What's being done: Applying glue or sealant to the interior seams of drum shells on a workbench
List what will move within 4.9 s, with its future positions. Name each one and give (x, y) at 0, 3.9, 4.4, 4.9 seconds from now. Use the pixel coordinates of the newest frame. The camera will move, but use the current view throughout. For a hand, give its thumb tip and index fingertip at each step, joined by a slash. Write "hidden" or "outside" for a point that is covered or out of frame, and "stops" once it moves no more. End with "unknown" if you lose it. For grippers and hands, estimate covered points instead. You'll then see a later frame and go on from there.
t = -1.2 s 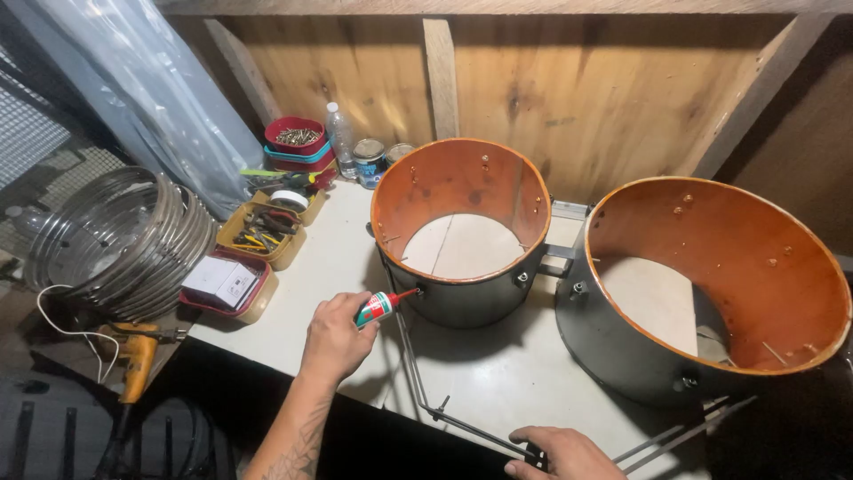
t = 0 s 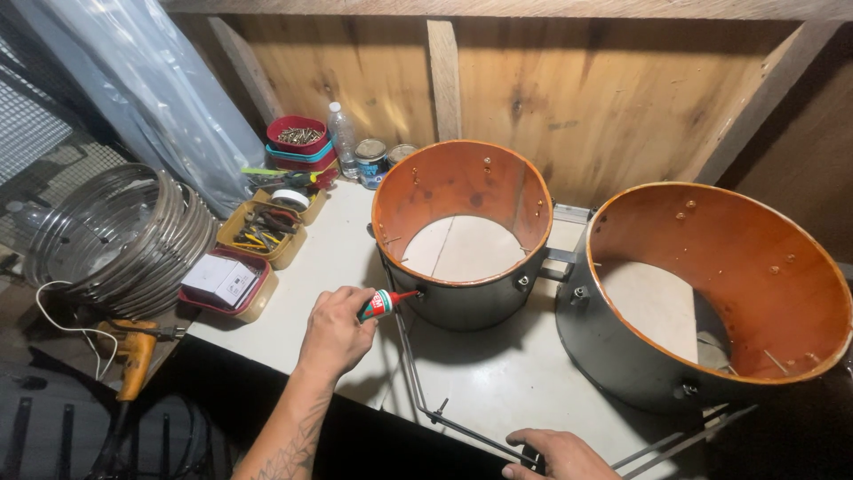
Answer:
small squeeze bottle with red nozzle: (378, 305) (332, 305) (395, 307) (373, 391)
black drum shell with orange interior and bright rim patch: (462, 235) hidden hidden (460, 316)
black drum shell with orange interior: (706, 296) hidden hidden (688, 272)
angular black metal frame: (530, 456) hidden hidden outside
left hand: (368, 321)/(375, 292) (338, 321)/(329, 289) (389, 328)/(387, 308) (370, 412)/(366, 391)

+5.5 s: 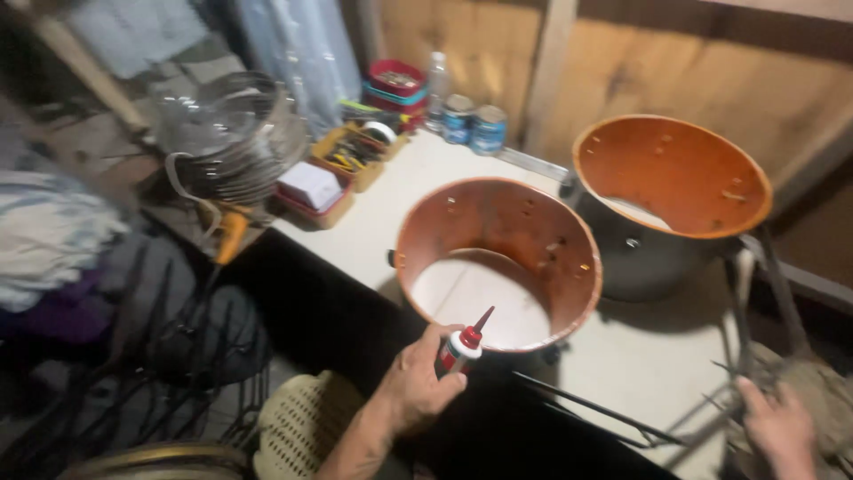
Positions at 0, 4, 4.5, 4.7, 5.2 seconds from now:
small squeeze bottle with red nozzle: (458, 351) (371, 252) (410, 269) (427, 278) (437, 309)
black drum shell with orange interior and bright rim patch: (497, 273) hidden hidden hidden (550, 349)
angular black metal frame: (746, 373) hidden hidden hidden (806, 349)
left hand: (460, 377)/(462, 331) (374, 263)/(372, 239) (411, 283)/(416, 258) (426, 294)/(433, 271) (435, 327)/(444, 306)

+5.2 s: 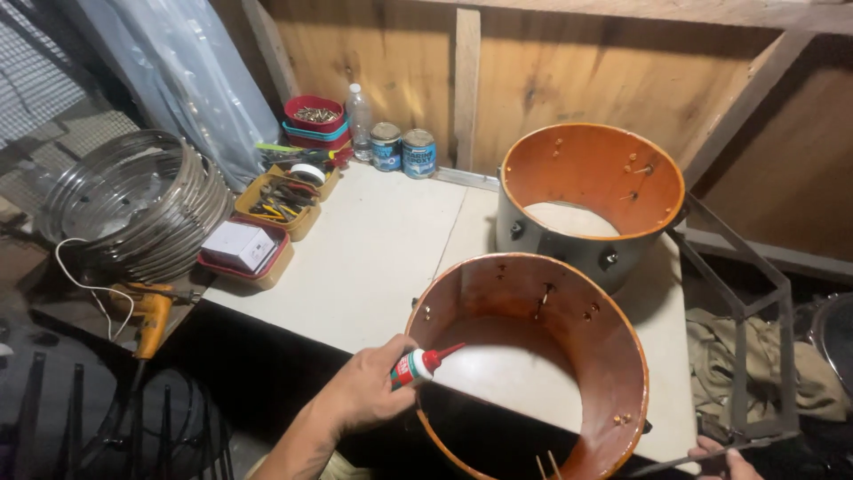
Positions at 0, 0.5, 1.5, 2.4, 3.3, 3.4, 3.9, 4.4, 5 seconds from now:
small squeeze bottle with red nozzle: (409, 369) (453, 459) (396, 375) (399, 374) (395, 373) (395, 373) (403, 372) (428, 219) (432, 228)
black drum shell with orange interior and bright rim patch: (528, 369) (563, 377) (585, 363) (585, 363) (585, 363) (585, 363) (585, 363) (575, 361) (590, 371)
black drum shell with orange interior: (589, 203) (498, 194) (492, 195) (492, 195) (492, 195) (492, 195) (492, 195) (479, 193) (453, 204)
angular black metal frame: (746, 313) (691, 247) (672, 221) (674, 225) (675, 223) (675, 223) (674, 220) (666, 216) (632, 205)
left hand: (412, 392)/(416, 363) outside/(462, 439) (385, 398)/(396, 358) (386, 390)/(403, 358) (381, 396)/(398, 357) (380, 397)/(397, 357) (410, 369)/(414, 358) (432, 228)/(429, 213) (434, 241)/(428, 229)
right hand: (733, 443)/(699, 437) (728, 330)/(707, 339) (718, 296)/(707, 308) (714, 300)/(714, 305) (715, 297)/(712, 306) (715, 297)/(713, 306) (788, 371)/(775, 404) outside/(573, 455) outside/(578, 463)

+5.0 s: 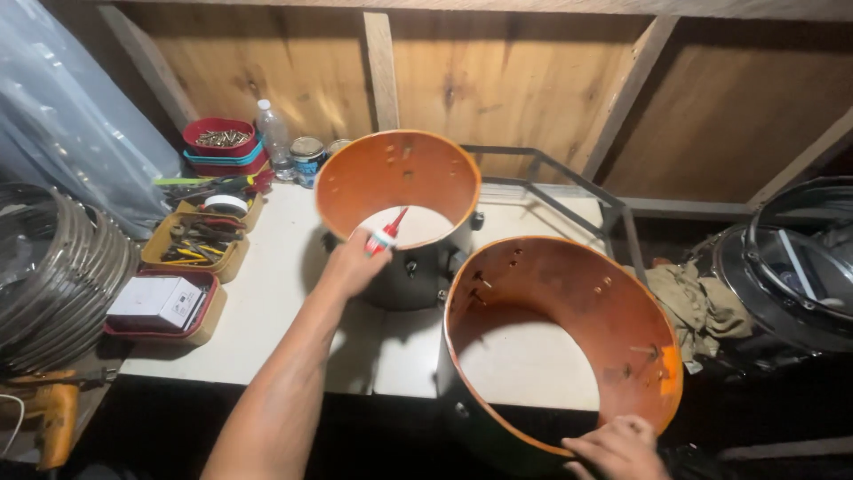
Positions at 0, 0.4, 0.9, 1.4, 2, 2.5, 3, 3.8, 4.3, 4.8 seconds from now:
small squeeze bottle with red nozzle: (381, 241) (370, 337) (405, 369) (425, 355) (423, 348) (424, 344) (424, 344) (386, 348) (354, 349) (442, 435)
black drum shell with orange interior and bright rim patch: (560, 349) (576, 324) (580, 319) (583, 319) (584, 319) (585, 319) (584, 320) (583, 319) (588, 317) (603, 300)
black drum shell with orange interior: (399, 213) (345, 276) (347, 291) (348, 288) (348, 288) (348, 288) (348, 288) (348, 288) (344, 288) (365, 350)
angular black metal frame: (566, 187) (491, 175) (486, 177) (493, 176) (493, 176) (493, 176) (493, 176) (493, 176) (488, 176) (441, 188)
left hand: (387, 255)/(377, 243) (384, 350)/(368, 325) (419, 387)/(395, 350) (419, 388)/(416, 342) (416, 380)/(420, 333) (407, 378)/(421, 331) (406, 376)/(422, 333) (398, 366)/(376, 330) (370, 362)/(343, 341) (454, 463)/(441, 425)
right hand: (565, 459)/(566, 439) (676, 410)/(652, 386) (611, 342)/(613, 328) (598, 339)/(600, 332) (598, 340)/(600, 331) (599, 339)/(601, 331) (598, 340)/(601, 333) (612, 332)/(616, 320) (613, 378)/(612, 363) (668, 312)/(665, 322)

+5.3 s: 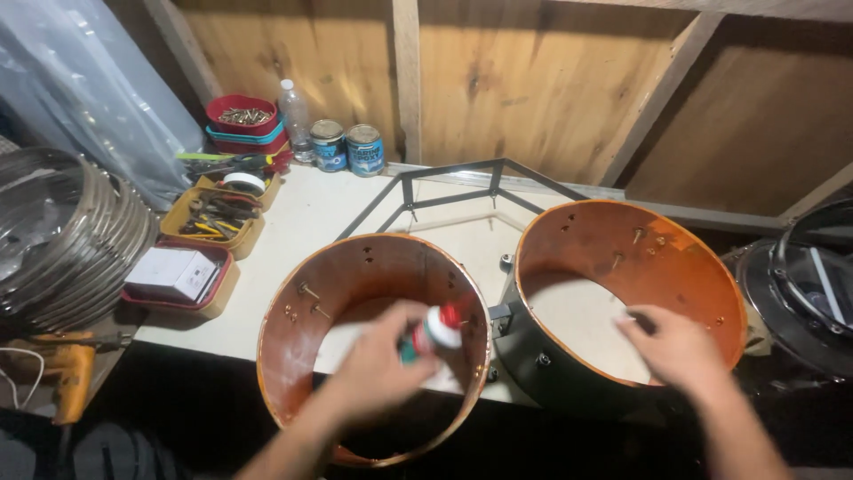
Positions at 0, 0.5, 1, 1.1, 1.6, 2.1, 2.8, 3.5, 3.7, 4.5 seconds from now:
small squeeze bottle with red nozzle: (429, 335) (475, 225) (472, 234) (473, 234) (474, 235) (476, 234) (475, 233) (475, 219) (468, 200) (361, 322)
left hand: (432, 365)/(433, 321) (456, 237)/(480, 212) (459, 230)/(476, 228) (460, 237)/(471, 238) (455, 232)/(473, 232) (459, 231)/(474, 229) (457, 231)/(473, 230) (451, 243)/(475, 209) (459, 215)/(464, 186) (378, 343)/(348, 303)
right hand: (616, 322)/(626, 314) (582, 323)/(589, 324) stops

